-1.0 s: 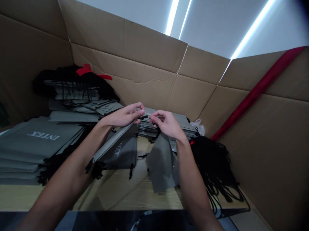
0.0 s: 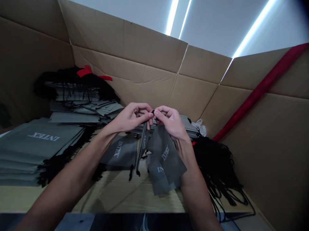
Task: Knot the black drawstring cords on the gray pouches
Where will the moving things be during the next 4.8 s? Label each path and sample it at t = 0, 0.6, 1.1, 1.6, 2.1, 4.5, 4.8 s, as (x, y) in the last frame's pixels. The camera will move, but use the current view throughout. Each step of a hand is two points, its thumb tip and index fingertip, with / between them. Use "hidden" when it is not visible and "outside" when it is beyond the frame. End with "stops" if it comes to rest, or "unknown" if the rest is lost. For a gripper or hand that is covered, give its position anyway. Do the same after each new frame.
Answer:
gray INTEX drawstring pouch: (142, 144) (133, 144) (134, 144) (128, 140) (111, 140) (117, 124) (127, 133)
gray INTEX drawstring pouch: (168, 154) (168, 149) (166, 147) (161, 148) (158, 147) (166, 169) (166, 169)
left hand: (158, 117)/(154, 118) (157, 119)/(154, 118) (155, 120)/(150, 127) (154, 123)/(147, 130) (149, 113)/(145, 121) (122, 118)/(119, 119) (131, 118)/(124, 130)
right hand: (152, 110)/(153, 115) (152, 112)/(154, 113) (147, 120)/(150, 118) (148, 116)/(151, 118) (161, 115)/(162, 111) (119, 144)/(124, 129) (126, 137)/(126, 133)

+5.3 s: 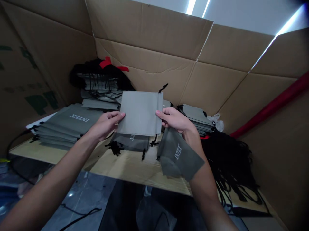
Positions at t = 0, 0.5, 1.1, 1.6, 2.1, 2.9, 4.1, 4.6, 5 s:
gray INTEX drawstring pouch: (140, 114) (139, 116) (134, 128) (133, 132) (132, 134) (133, 136) (129, 137) stops
gray INTEX drawstring pouch: (182, 154) (174, 153) (171, 159) (161, 157) (161, 157) (163, 158) (160, 159) (161, 157) (166, 156)
left hand: (130, 114)/(125, 119) (129, 118)/(123, 121) (128, 123)/(126, 119) (127, 126)/(125, 122) (128, 125)/(125, 124) (126, 127)/(124, 124) (132, 129)/(132, 123) stops
right hand: (154, 111)/(161, 121) (153, 120)/(157, 124) (148, 127)/(149, 128) (144, 137)/(146, 133) (144, 139)/(146, 136) (144, 142)/(146, 137) (142, 139)/(144, 135) (142, 140)/(143, 136) (145, 136)/(148, 134)

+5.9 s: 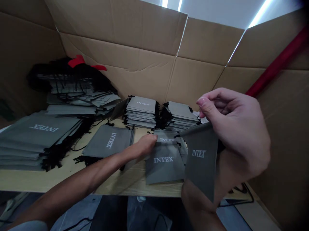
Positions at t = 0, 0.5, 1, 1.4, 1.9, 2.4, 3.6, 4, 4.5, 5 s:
gray INTEX drawstring pouch: (200, 157) (165, 155) (151, 158) (157, 162) (151, 152) (154, 157) (149, 147) (147, 153) stops
gray INTEX drawstring pouch: (164, 163) (143, 131) (146, 99) (132, 123) (126, 128) (120, 127) (120, 122) (119, 122) (111, 122) (127, 116)
left hand: (160, 147)/(157, 145) (160, 119)/(159, 115) (155, 106)/(154, 113) (145, 104)/(149, 109) (144, 109)/(152, 114) (142, 113)/(144, 112) (143, 116)/(142, 116) (144, 111)/(140, 106) (141, 113)/(141, 112) (147, 109)/(149, 101)
right hand: (195, 99)/(197, 109) (159, 119)/(158, 118) (153, 114)/(154, 115) (152, 109)/(150, 105) (155, 107)/(149, 106) (154, 114)/(149, 109) (153, 113)/(149, 111) (153, 108)/(149, 104) (151, 111)/(148, 106) (152, 103)/(153, 102)

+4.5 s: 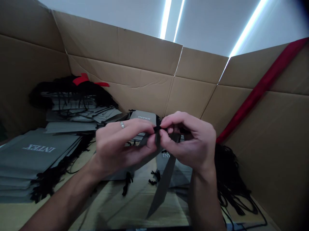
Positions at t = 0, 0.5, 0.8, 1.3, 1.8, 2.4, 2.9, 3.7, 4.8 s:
gray INTEX drawstring pouch: (164, 180) (162, 178) (175, 181) (167, 182) (169, 177) (177, 182) (188, 183) (181, 177) (164, 180)
gray INTEX drawstring pouch: (138, 155) (149, 146) (142, 160) (142, 160) (147, 151) (146, 146) (141, 161) (150, 150) (139, 161)
left hand: (153, 135)/(156, 136) (159, 131)/(161, 124) (158, 133)/(160, 127) (158, 134)/(160, 129) (160, 132)/(161, 130) (162, 137)/(166, 140) (156, 145)/(158, 153) (155, 131)/(158, 132) (152, 138)/(153, 139)
right hand: (162, 132)/(161, 129) (164, 125)/(165, 125) (162, 128)/(163, 129) (161, 130)/(162, 127) (165, 121)/(167, 123) (155, 139)/(161, 132) (157, 152)/(162, 139) (163, 131)/(173, 123) (164, 136)/(160, 135)

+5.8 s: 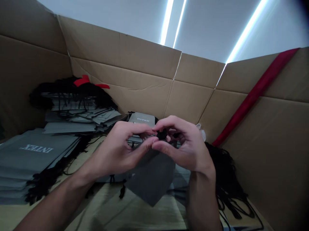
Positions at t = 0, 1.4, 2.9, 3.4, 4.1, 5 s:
gray INTEX drawstring pouch: (154, 178) (160, 187) (159, 172) (160, 176) (165, 175) (176, 184)
gray INTEX drawstring pouch: (140, 160) (141, 160) (135, 162) (134, 172) (135, 175) (136, 172)
left hand: (156, 141)/(160, 142) (151, 133)/(154, 136) (149, 132)/(157, 129) (144, 137)/(153, 135) (159, 131)/(156, 127) (148, 146)/(148, 159)
right hand: (151, 148)/(155, 132) (155, 138)/(159, 132) (161, 131)/(159, 129) (160, 136)/(158, 135) (164, 129)/(162, 128) (151, 151)/(158, 142)

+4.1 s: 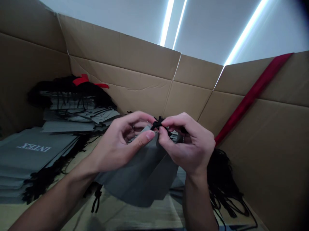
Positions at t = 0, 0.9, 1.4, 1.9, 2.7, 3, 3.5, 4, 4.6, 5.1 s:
gray INTEX drawstring pouch: (163, 173) (174, 182) (181, 177) (176, 177) (173, 179) (172, 180) (175, 177) (174, 175) (177, 181) (172, 172)
gray INTEX drawstring pouch: (134, 173) (135, 170) (129, 167) (136, 166) (132, 165) (134, 167) (134, 178) (133, 177) (133, 182) (122, 184)
left hand: (158, 131)/(155, 127) (147, 145)/(146, 158) (149, 135)/(153, 133) (152, 136)/(149, 139) (151, 135)/(151, 134) (150, 136)/(148, 140) (149, 134)/(150, 140) (152, 138)/(146, 148) (149, 137)/(144, 150) (148, 135)/(144, 141)
right hand: (163, 129)/(161, 128) (150, 150)/(157, 142) (156, 135)/(160, 131) (156, 133)/(158, 134) (152, 131)/(155, 127) (154, 130)/(155, 135) (153, 131)/(161, 128) (144, 139)/(154, 135) (155, 132)/(151, 129) (151, 127)/(154, 127)

